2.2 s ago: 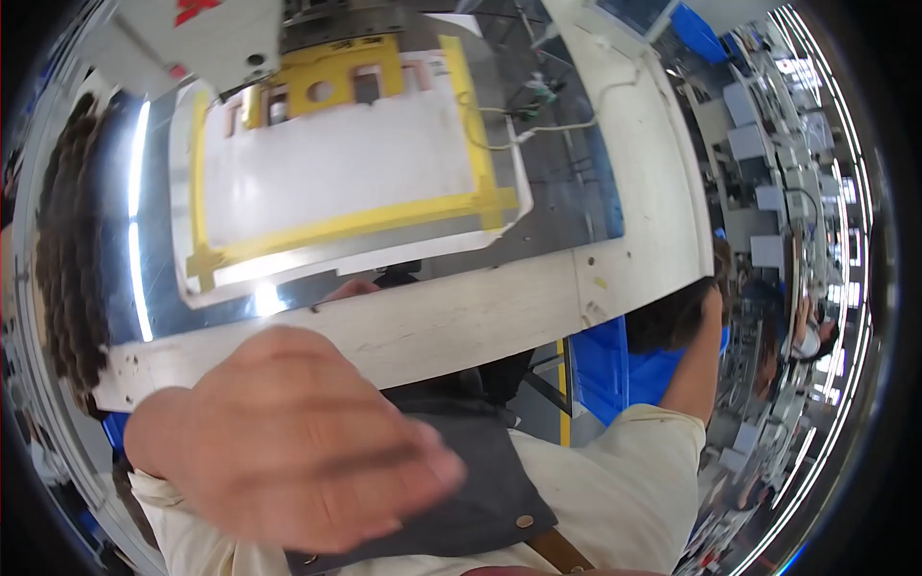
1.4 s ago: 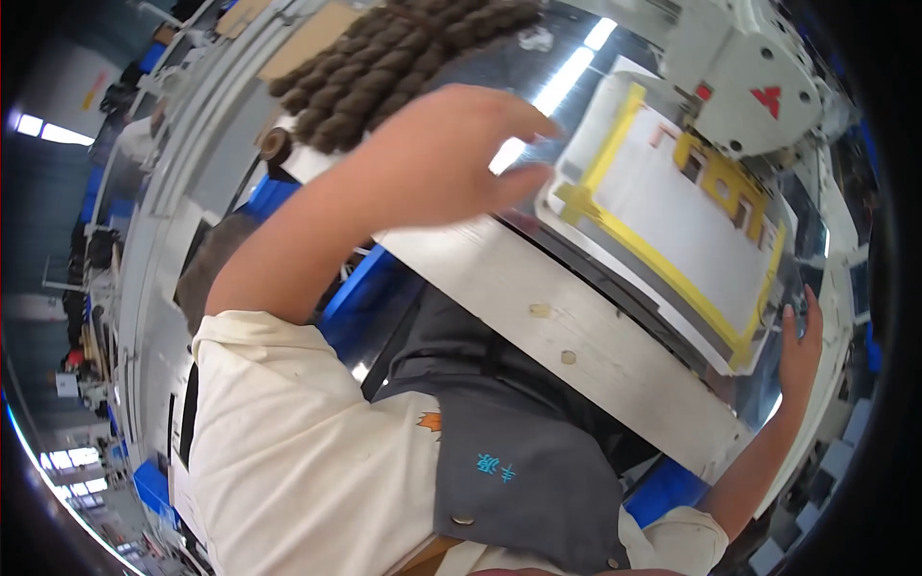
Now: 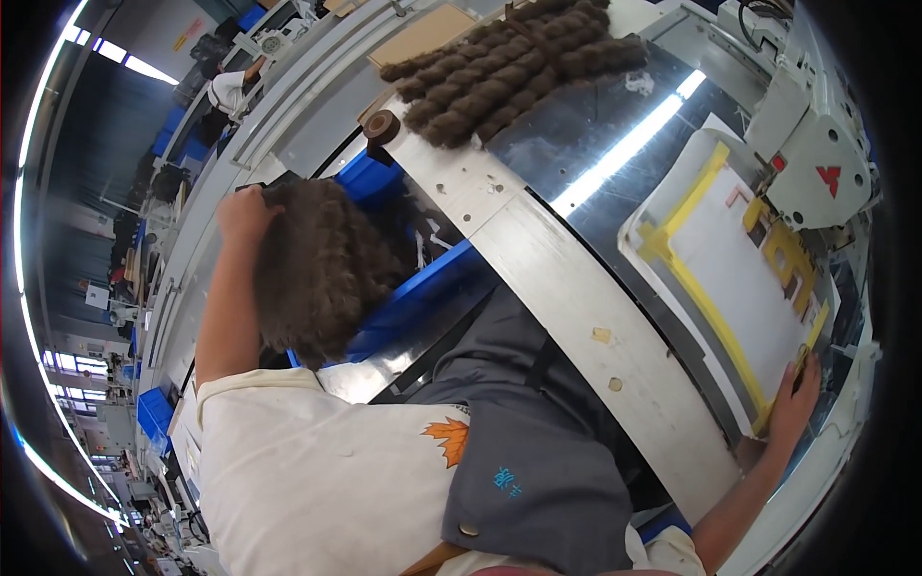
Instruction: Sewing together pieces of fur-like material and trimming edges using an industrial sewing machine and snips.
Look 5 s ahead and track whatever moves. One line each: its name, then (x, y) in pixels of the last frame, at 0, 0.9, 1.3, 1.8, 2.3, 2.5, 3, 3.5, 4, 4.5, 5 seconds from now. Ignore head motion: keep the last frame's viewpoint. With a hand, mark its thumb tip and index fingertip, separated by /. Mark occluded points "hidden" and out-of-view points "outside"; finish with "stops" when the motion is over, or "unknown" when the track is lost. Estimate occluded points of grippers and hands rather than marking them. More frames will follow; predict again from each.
brown fur panel with black straps: (314, 266) (805, 398) (731, 423) (700, 385) (694, 382) (687, 375) (715, 342) (740, 336) (731, 357) stops
left hand: (281, 213)/(259, 206) (767, 331)/(771, 250) (700, 353)/(701, 286) (694, 291)/(705, 278) (713, 240)/(727, 224) (715, 224)/(726, 208) (733, 174)/(730, 158) (710, 230)/(706, 202) (699, 272)/(706, 234) (699, 286)/(702, 242) (692, 276)/(711, 254)
right hand: (795, 366)/(811, 353) (798, 414)/(845, 404) (770, 511)/(800, 503) (741, 393)/(762, 362) (780, 349)/(784, 329) (787, 349)/(787, 335) (811, 297)/(831, 288) (783, 363)/(793, 352) (769, 360)/(784, 350) (769, 375)/(783, 365) (768, 372)/(779, 366)

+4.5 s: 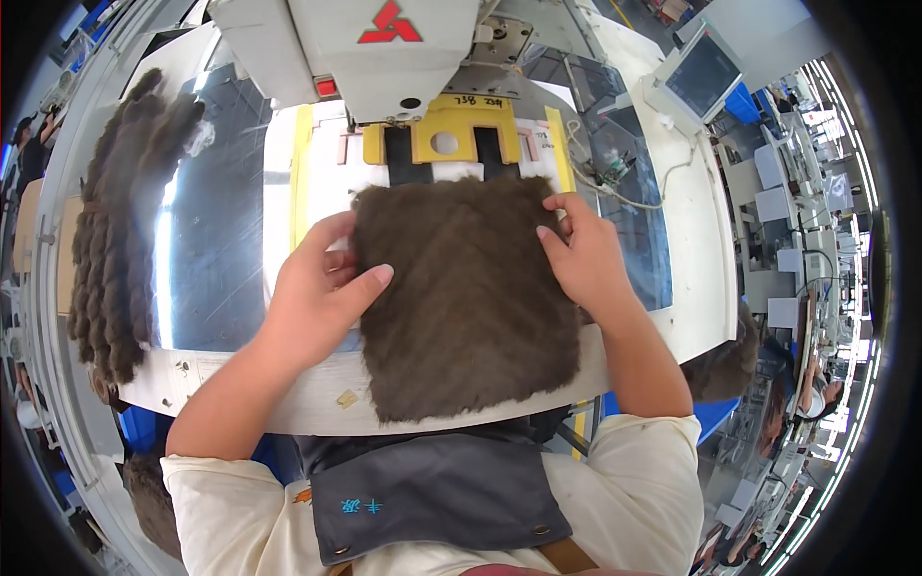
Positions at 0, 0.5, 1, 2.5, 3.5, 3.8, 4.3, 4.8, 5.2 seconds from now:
brown fur panel with black straps: (464, 295) (467, 296) (450, 249) (444, 264) (438, 265) (441, 267) (441, 249) (433, 251) (436, 244)
left hand: (376, 272)/(349, 222) (368, 262)/(369, 219) (358, 196)/(360, 171) (335, 199)/(344, 157) (322, 192)/(328, 168) (333, 198)/(341, 165) (351, 191)/(349, 145) (349, 176)/(343, 151) (133, 167)/(131, 166)
right hand: (545, 233)/(552, 208) (541, 231)/(549, 212) (534, 184)/(538, 169) (526, 184)/(529, 157) (522, 182)/(518, 153) (529, 190)/(526, 155) (543, 178)/(532, 146) (543, 176)/(532, 144) (529, 182)/(526, 143)

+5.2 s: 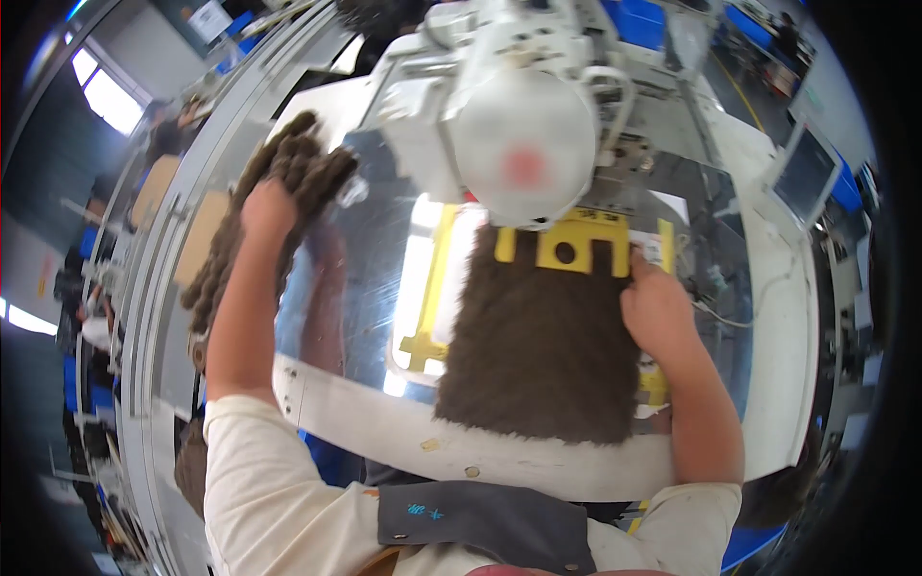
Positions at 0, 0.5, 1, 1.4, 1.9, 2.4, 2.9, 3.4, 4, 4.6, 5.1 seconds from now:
twisted brown fur strip: hidden hidden (259, 187) (247, 145) (188, 183) (497, 266) (583, 354) (603, 362) (619, 358) (623, 357) (609, 366)
left hand: (284, 194)/(282, 192) (263, 178)/(254, 177) (288, 198)/(276, 194) (251, 158)/(244, 151) (120, 166)/(129, 141) (299, 203)/(365, 177) (510, 367)/(525, 280) (531, 382)/(559, 350) (517, 358)/(555, 325) (512, 358)/(549, 333) (522, 368)/(548, 353)
right hand: (636, 290)/(639, 251) (622, 286)/(630, 253) (620, 282)/(626, 258) (615, 278)/(623, 250) (607, 297)/(624, 260) (605, 327)/(609, 280) (559, 378)/(578, 338) (559, 361)/(548, 335) (562, 390)/(572, 362) (575, 376)/(569, 360) (556, 397)/(565, 364)

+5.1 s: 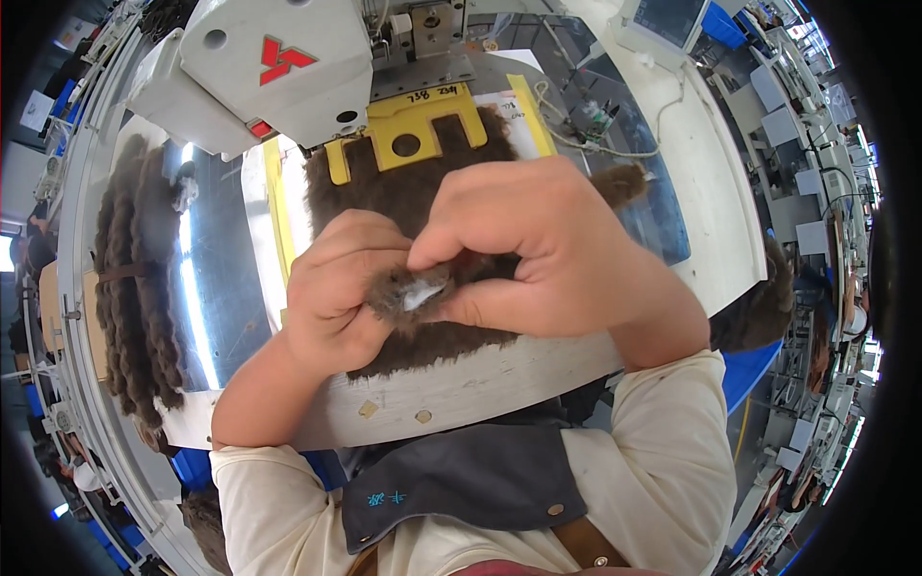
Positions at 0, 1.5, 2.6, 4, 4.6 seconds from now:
twisted brown fur strip: (497, 245) (432, 266) (410, 261) (416, 251) (427, 253)
left hand: (400, 290)/(417, 260) (360, 210)/(374, 173) (345, 191)/(361, 168) (361, 241)/(369, 176) (364, 251)/(388, 182)
right hand: (442, 310)/(431, 266) (377, 158)/(394, 146) (390, 134)/(390, 129) (412, 178)/(408, 176) (411, 162)/(395, 160)

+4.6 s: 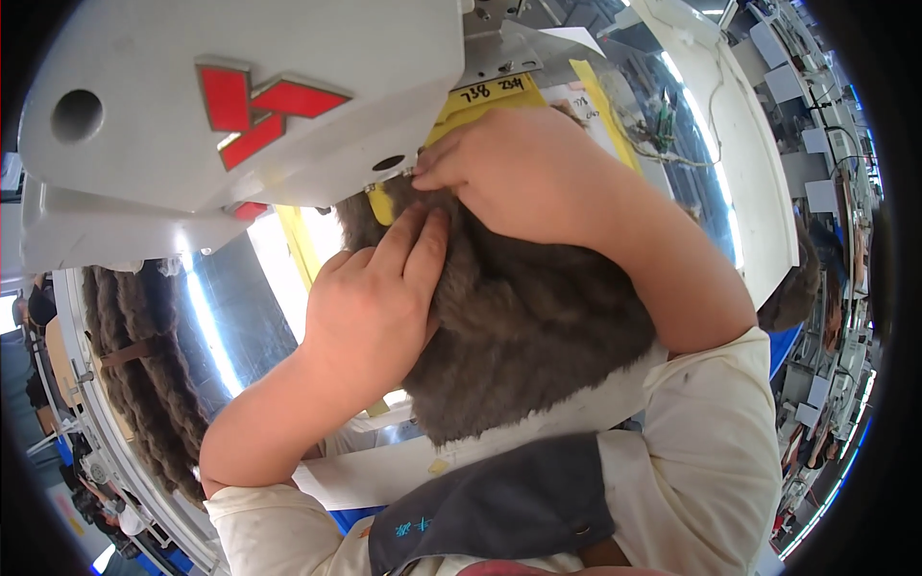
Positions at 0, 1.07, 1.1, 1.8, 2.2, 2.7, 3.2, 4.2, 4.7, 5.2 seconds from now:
brown fur panel with black straps: (511, 302) (511, 302) (511, 302) (500, 277) (494, 285) (489, 282) (488, 290) (493, 305) (408, 271) (408, 271)
twisted brown fur strip: (497, 300) (497, 296) (499, 294) (493, 262) (472, 267) (466, 268) (466, 278) (491, 313) (519, 309) (457, 434)
left hand: (414, 300)/(436, 214) (431, 318)/(446, 213) (429, 317)/(444, 211) (423, 289)/(419, 183) (394, 288)/(387, 184) (370, 284)/(368, 183) (391, 295)/(377, 195) (417, 332)/(405, 222) (418, 331)/(403, 226) (463, 433)/(493, 416)
right hand: (462, 184)/(437, 179) (467, 153)/(433, 160) (466, 152)/(432, 158) (449, 130)/(414, 128) (459, 157)/(426, 151) (456, 187)/(417, 184) (461, 199)/(427, 194) (488, 234)/(468, 230) (621, 327)/(629, 299) (599, 516)/(564, 463)

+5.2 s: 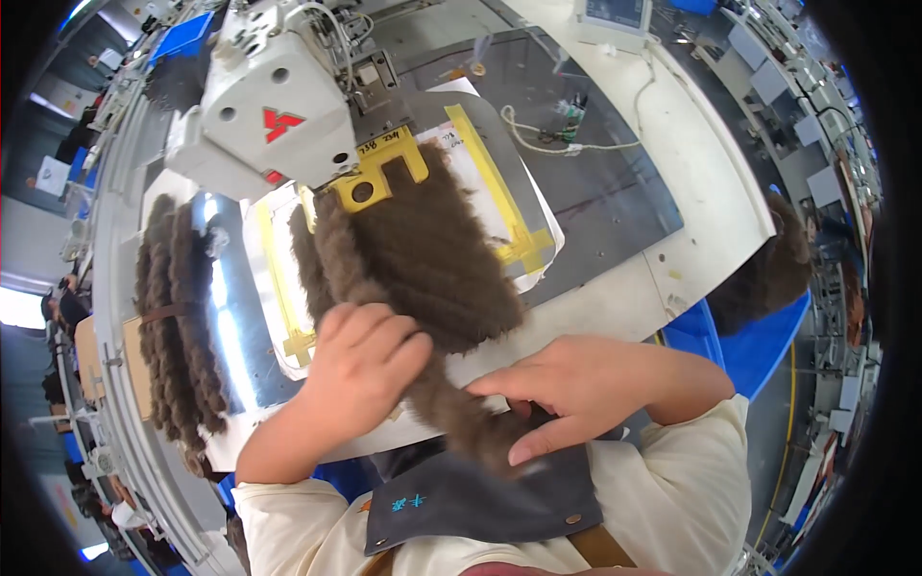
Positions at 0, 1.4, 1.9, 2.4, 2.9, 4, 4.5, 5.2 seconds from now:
twisted brown fur strip: (382, 346) (353, 366) (372, 367) (348, 341) (337, 296) (346, 285) (336, 291) (343, 300)
green thread snips: (572, 118) (572, 118) (572, 118) (572, 118) (572, 118) hidden (479, 246) (447, 285)
left hand: (402, 369)/(415, 340) (410, 451)/(412, 448) (456, 478)/(463, 480) (476, 420)/(459, 349) (397, 304)/(383, 289) (388, 304)/(392, 276) (376, 316)/(383, 277) (405, 327)/(397, 291)
right hand: (517, 454)/(475, 387) (357, 391)/(387, 407) (416, 450)/(437, 457) (475, 404)/(503, 384) (435, 297)/(430, 264) (601, 85)/(614, 82) (469, 267)/(478, 237) (458, 300)/(471, 282)

